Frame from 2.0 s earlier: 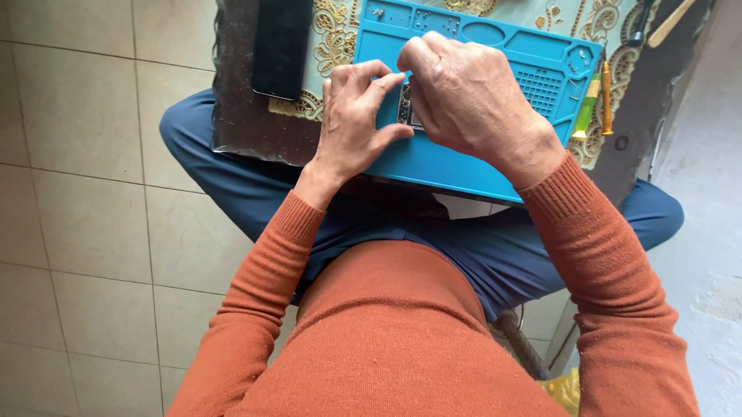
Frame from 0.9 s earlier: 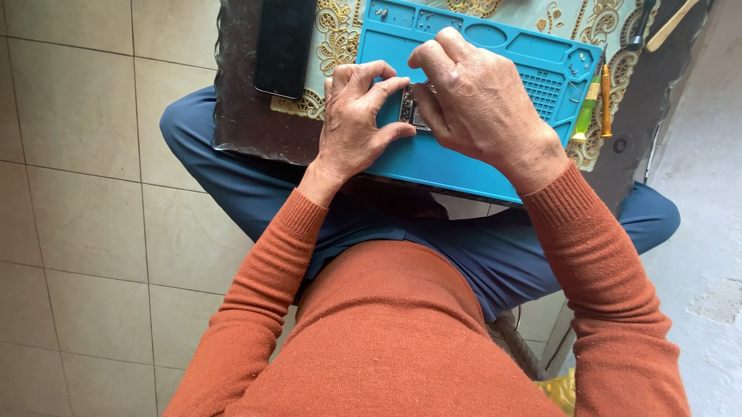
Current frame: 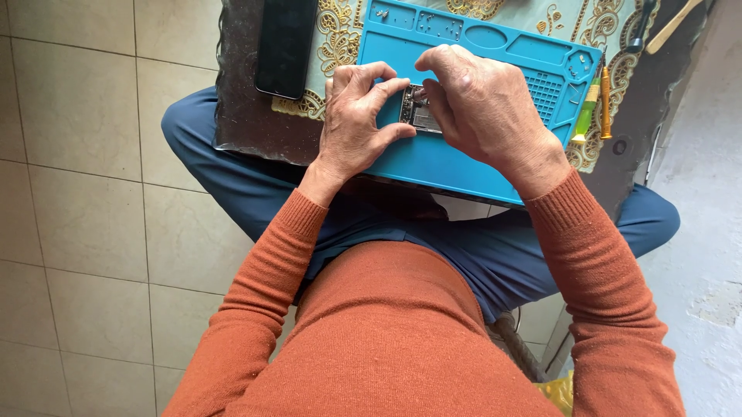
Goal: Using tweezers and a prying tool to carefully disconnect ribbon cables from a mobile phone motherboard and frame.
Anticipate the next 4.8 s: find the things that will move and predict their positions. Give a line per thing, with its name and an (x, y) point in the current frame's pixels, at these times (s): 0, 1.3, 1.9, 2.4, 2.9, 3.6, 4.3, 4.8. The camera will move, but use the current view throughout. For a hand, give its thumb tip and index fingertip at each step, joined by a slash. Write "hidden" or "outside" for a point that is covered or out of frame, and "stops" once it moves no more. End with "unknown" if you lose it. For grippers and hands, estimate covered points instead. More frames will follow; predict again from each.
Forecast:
right hand: (433, 83)/(424, 65) (404, 79)/(407, 64) (392, 79)/(415, 66) (419, 75)/(414, 62) (428, 80)/(419, 65) (428, 81)/(418, 66) (421, 80)/(420, 69) (400, 73)/(410, 67)

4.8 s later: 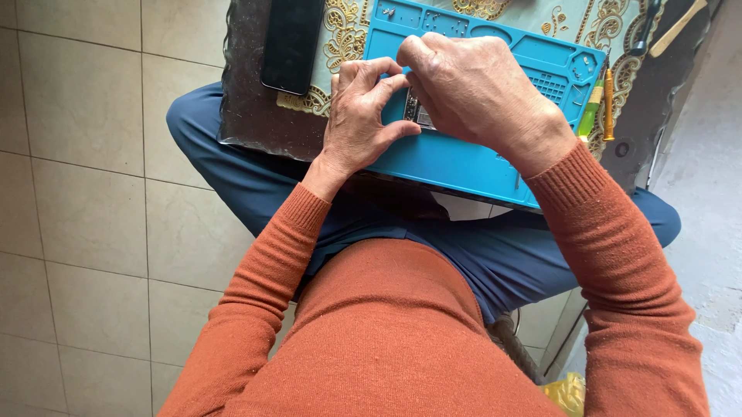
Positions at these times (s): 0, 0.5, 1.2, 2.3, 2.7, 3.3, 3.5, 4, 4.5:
open phone frame: (417, 111) (419, 112) (419, 112) (447, 111) (446, 110) (448, 113) (449, 110) stops
dark brown precision screwdriver: hidden hidden hidden (567, 105) (546, 131) stops
metal tweezers: hidden (517, 177) (517, 177) (517, 177) (517, 177) (521, 180) (446, 164) (440, 148) (452, 160)
left hand: (422, 129)/(413, 82) (420, 129)/(415, 83) (420, 130)/(416, 81) (419, 131)/(412, 86) (420, 130)/(411, 85) (422, 134)/(413, 89) (421, 130)/(413, 83) (425, 154)/(425, 127) (450, 171)/(449, 172)
right hand: (409, 70)/(420, 64) (419, 73)/(420, 57) (433, 73)/(417, 54) (573, 123)/(574, 99) (536, 152)/(551, 134) (517, 181)/(518, 167) (489, 173)/(484, 152) (466, 158)/(468, 159) (457, 163)/(452, 155)

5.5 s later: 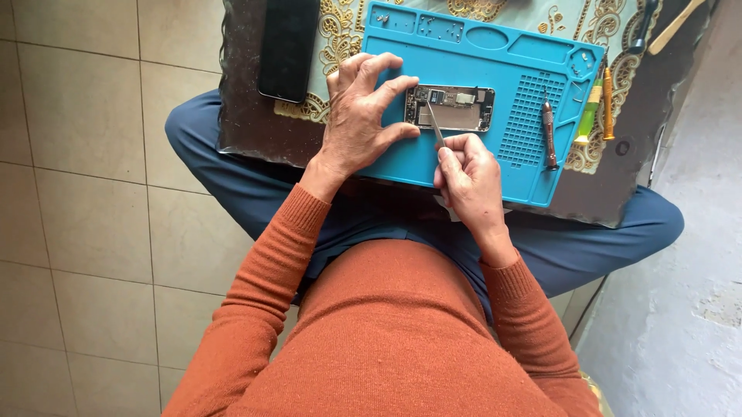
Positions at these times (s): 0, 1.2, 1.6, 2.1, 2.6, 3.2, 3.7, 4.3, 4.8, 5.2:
metal tweezers: (438, 133) (459, 129) (458, 131) (460, 132) (506, 135) (491, 138) (446, 132) (433, 128) stops
left hand: (422, 132)/(415, 83) (420, 133)/(414, 85) (419, 131)/(414, 85) (418, 130)/(414, 85) (414, 128)/(410, 108) (409, 135)/(411, 109) (406, 133)/(407, 118) stops
right hand: (442, 151)/(438, 151) (460, 149)/(458, 149) (459, 151)/(457, 150) (461, 152)/(459, 154) (501, 148)/(508, 148) (483, 156)/(494, 144) (451, 142)/(448, 133) (439, 137)/(436, 129) stops

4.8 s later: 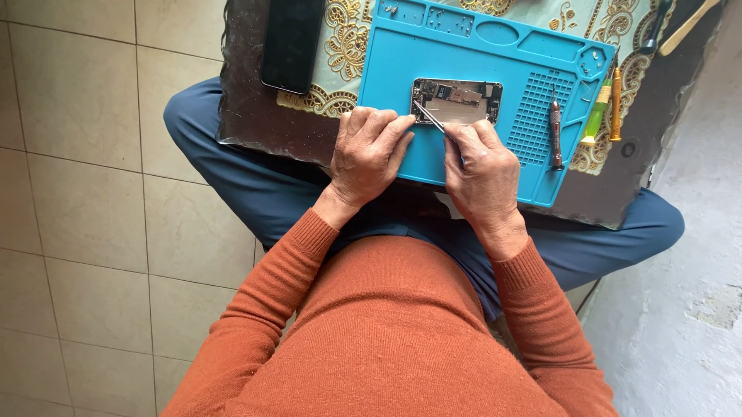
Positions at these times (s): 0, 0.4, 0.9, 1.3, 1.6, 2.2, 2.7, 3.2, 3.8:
open phone frame: (456, 103) (455, 103) (453, 105) (446, 104) (439, 105) (453, 104) (447, 107) (438, 108) (437, 109)
metal tweezers: (441, 125) (443, 126) (474, 53) (458, 35) (449, 34) (528, 139) (517, 151) hidden hidden
phone motherboard: (459, 94) (459, 94) (459, 94) (459, 94) (459, 94) (459, 94) (459, 94) (442, 95) (442, 96)
left hand: (411, 130)/(413, 116) (410, 130)/(412, 116) (407, 130)/(410, 117) (409, 130)/(409, 118) (409, 133)/(409, 119) (409, 131)/(410, 114) (414, 124)/(415, 78) stops
right hand: (447, 137)/(440, 128) (451, 137)/(444, 130) (483, 68)/(479, 60) (470, 45)/(464, 43) (459, 44)/(456, 34) (521, 156)/(529, 153) (499, 164)/(526, 154) (458, 97)/(461, 93) (452, 103)/(459, 99)

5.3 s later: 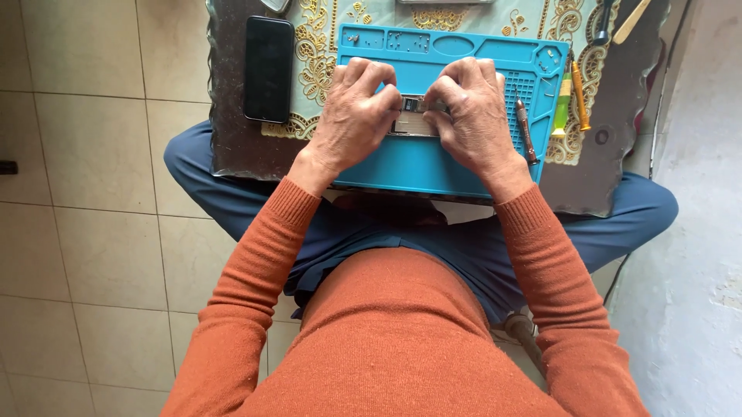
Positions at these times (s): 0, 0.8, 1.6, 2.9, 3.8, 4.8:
phone motherboard: (416, 104) (416, 104) (478, 54) (502, 57) stops
left hand: (398, 104)/(392, 105) (397, 124)/(392, 93) (399, 139)/(387, 94) (384, 141)/(377, 98) (378, 172)/(365, 157) (372, 157)/(358, 143)
right hand: (428, 112)/(430, 106) (427, 110)/(432, 106) (477, 72)/(486, 69) (440, 154)/(441, 124) (437, 167)/(434, 157) (426, 182)/(436, 186)

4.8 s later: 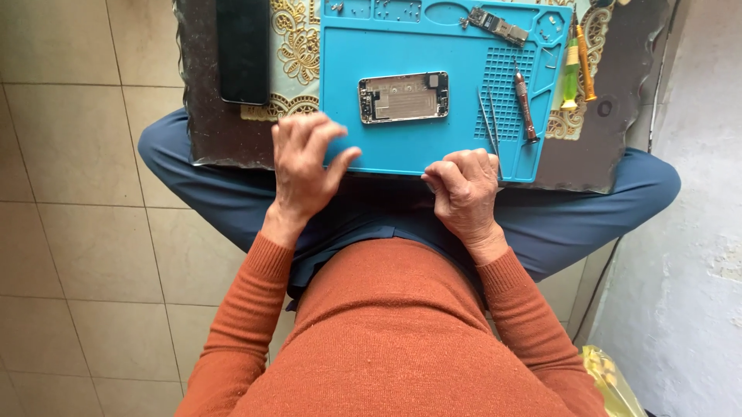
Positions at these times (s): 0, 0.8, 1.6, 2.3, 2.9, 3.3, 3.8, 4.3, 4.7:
open phone frame: (403, 97) (404, 103) (405, 105) (399, 100) (407, 117) stops
left hand: (361, 147)/(345, 133) (384, 131)/(366, 84) (383, 130)/(365, 82) (404, 133)/(383, 78) (363, 133)/(359, 110) (399, 162)/(385, 105) (408, 169)/(402, 101) (427, 162)/(402, 108) (428, 162)/(401, 108)
right hand: (420, 171)/(431, 174) (425, 169)/(432, 178) (424, 170)/(432, 181) (420, 177)/(430, 179) (421, 175)/(431, 175) (420, 177)/(424, 157) (421, 175)/(414, 155) (427, 172)/(422, 153) (508, 150)/(519, 144)

